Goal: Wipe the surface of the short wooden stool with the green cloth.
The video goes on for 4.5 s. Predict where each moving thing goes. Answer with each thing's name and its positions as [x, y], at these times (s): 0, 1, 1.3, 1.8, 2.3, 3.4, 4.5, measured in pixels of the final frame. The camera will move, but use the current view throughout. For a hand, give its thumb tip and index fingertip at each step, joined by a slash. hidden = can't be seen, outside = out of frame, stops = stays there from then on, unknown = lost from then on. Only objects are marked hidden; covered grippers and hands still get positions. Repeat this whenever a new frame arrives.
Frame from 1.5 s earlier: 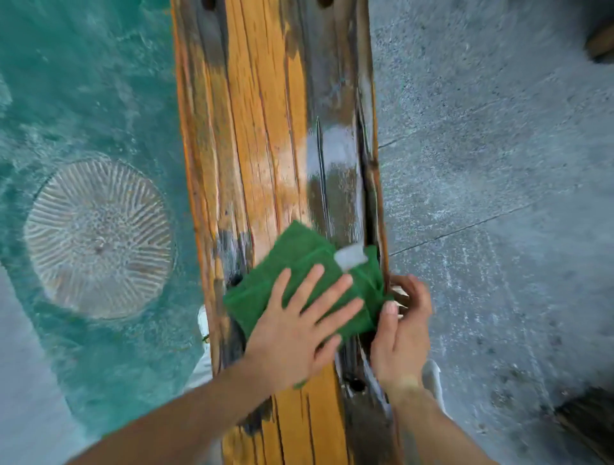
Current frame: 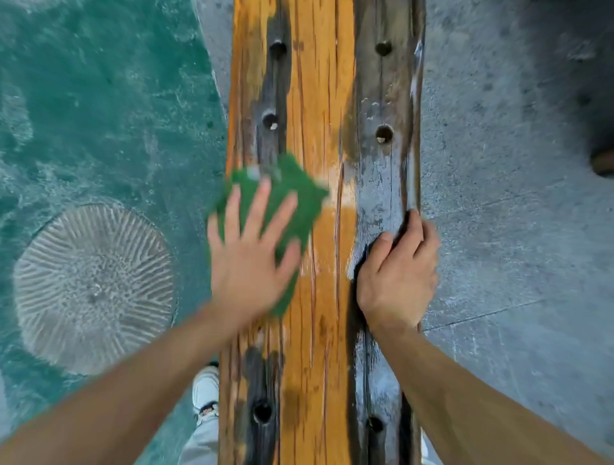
green cloth: [267, 225] [304, 237] [373, 192] [365, 231] [335, 295] [301, 123] [345, 72]
left hand: [302, 231]/[298, 184] [337, 262]/[357, 224] [411, 256]/[417, 210] [412, 268]/[418, 222] [370, 310]/[392, 270] [324, 150]/[340, 113] [358, 98]/[381, 62]
right hand: [392, 233]/[416, 213] [414, 236]/[452, 209] [453, 239]/[475, 221] [484, 210]/[485, 192] [415, 146]/[423, 114] [379, 137]/[401, 102] [377, 137]/[400, 105]

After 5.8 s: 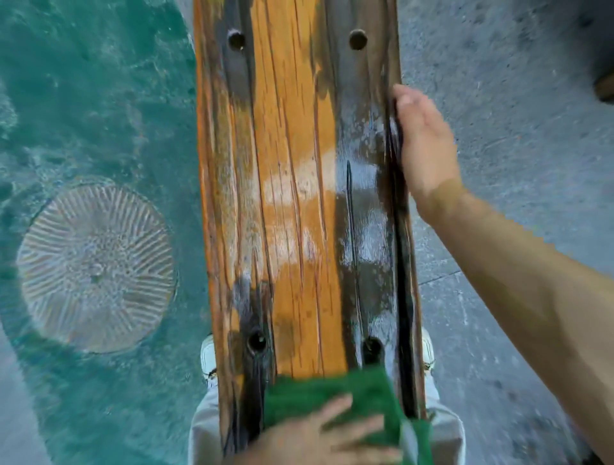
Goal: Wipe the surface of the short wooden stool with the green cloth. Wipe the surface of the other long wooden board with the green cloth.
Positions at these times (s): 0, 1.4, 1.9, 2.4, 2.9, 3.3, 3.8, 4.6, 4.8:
green cloth: [341, 422] hidden hidden hidden hidden hidden hidden hidden outside

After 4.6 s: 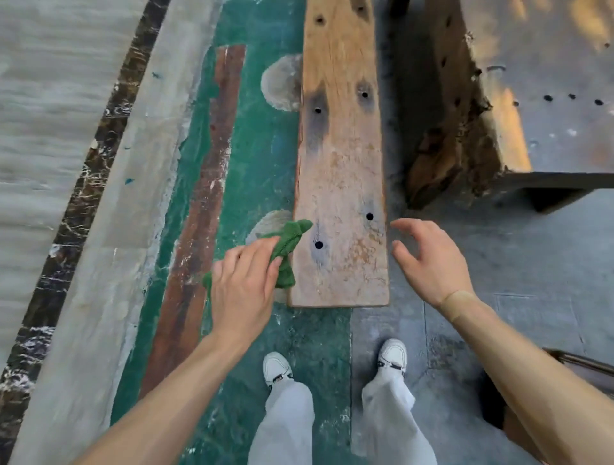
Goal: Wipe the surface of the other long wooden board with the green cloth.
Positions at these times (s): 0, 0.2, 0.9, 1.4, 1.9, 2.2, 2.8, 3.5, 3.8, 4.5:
green cloth: [273, 255] [308, 264] [365, 233] [352, 213] [314, 222] [316, 289] [304, 220] [334, 156] [345, 203] [348, 300]
left hand: [276, 257]/[277, 239] [309, 264]/[308, 253] [377, 258]/[383, 242] [368, 224]/[371, 206] [330, 227]/[332, 208] [321, 307]/[338, 288] [313, 235]/[327, 218] [358, 166]/[359, 151] [352, 217]/[367, 206] [345, 311]/[362, 304]
right hand: [397, 242]/[393, 223] [373, 259]/[376, 245] [404, 248]/[403, 240] [406, 244]/[405, 237] [371, 239]/[376, 227] [371, 243]/[377, 229] [367, 244]/[378, 231] [365, 245]/[382, 229] [366, 244]/[384, 231] [387, 206]/[397, 196]

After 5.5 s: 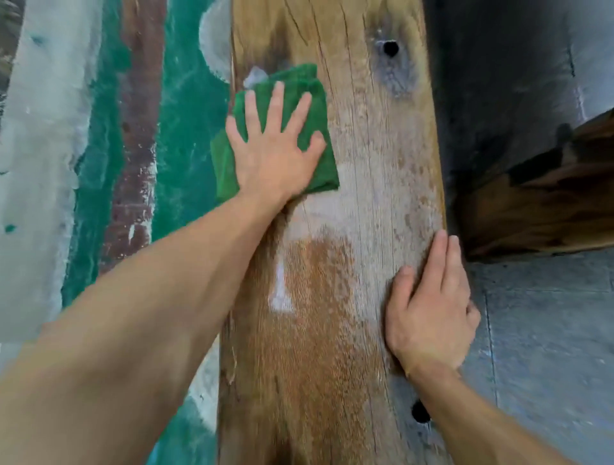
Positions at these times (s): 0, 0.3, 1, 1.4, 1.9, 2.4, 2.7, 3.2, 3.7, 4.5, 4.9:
green cloth: [274, 134] [264, 310] [276, 150] [372, 216] [386, 218] [380, 125] [379, 314] [259, 121] outside outside outside
left hand: [326, 134]/[313, 98] [296, 344]/[316, 291] [319, 146]/[315, 104] [382, 257]/[412, 215] [425, 253]/[445, 216] [426, 204]/[433, 171] [430, 284]/[483, 277] [294, 149]/[284, 116] outside outside outside
right hand: [410, 269]/[445, 234] [407, 268]/[438, 234] [405, 274]/[437, 242] [411, 273]/[445, 245] [462, 253]/[466, 236] [489, 124]/[478, 121] [410, 52]/[430, 26] [395, 43]/[426, 19] [347, 94]/[340, 50] [347, 113]/[329, 76] [348, 111]/[328, 72]

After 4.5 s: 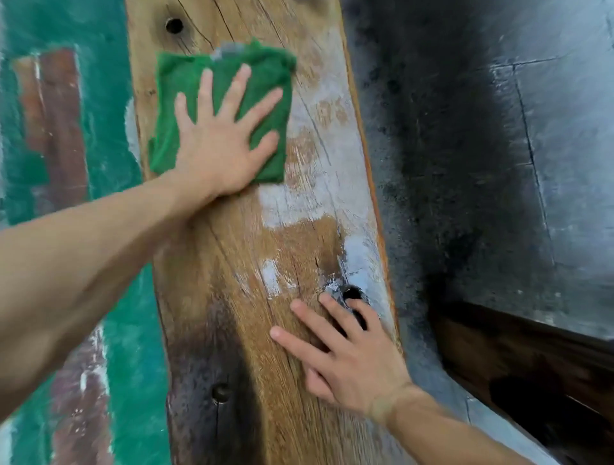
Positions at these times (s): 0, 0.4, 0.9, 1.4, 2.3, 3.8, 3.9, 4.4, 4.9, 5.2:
green cloth: [223, 115] [275, 176] [314, 224] [309, 212] [197, 19] [185, 31] outside [324, 242] [292, 297] [233, 80]
left hand: [274, 127]/[273, 79] [299, 220]/[326, 182] [351, 279]/[365, 229] [355, 255]/[360, 201] [267, 51]/[259, 10] [220, 74]/[235, 28] outside [333, 284]/[368, 253] [317, 287]/[337, 249] [271, 113]/[285, 66]
right hand: [309, 363]/[282, 322] [310, 360]/[281, 321] [317, 346]/[304, 311] [346, 250]/[357, 205] [303, 168]/[321, 125] [303, 176]/[326, 145] [302, 173]/[323, 143] [383, 8]/[385, 0] [315, 6]/outside outside

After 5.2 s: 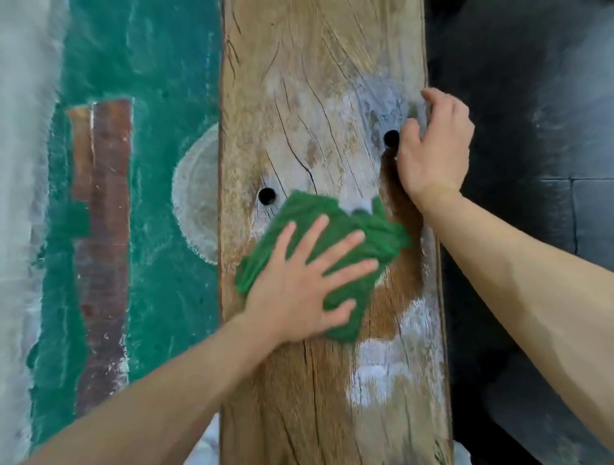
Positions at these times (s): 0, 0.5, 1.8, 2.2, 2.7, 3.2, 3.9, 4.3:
green cloth: [321, 261] [271, 303] [272, 51] [363, 95] outside [340, 134] outside [272, 13]
left hand: [357, 305]/[378, 263] [314, 299]/[307, 246] [297, 93]/[310, 45] [398, 143]/[411, 97] [415, 41]/outside [399, 159]/[388, 110] [331, 5]/outside [319, 12]/outside
right hand: [416, 120]/[429, 90] [406, 95]/[431, 87] [401, 106]/[425, 100] [434, 87]/[422, 96] [454, 6]/outside [358, 16]/outside outside [356, 3]/outside

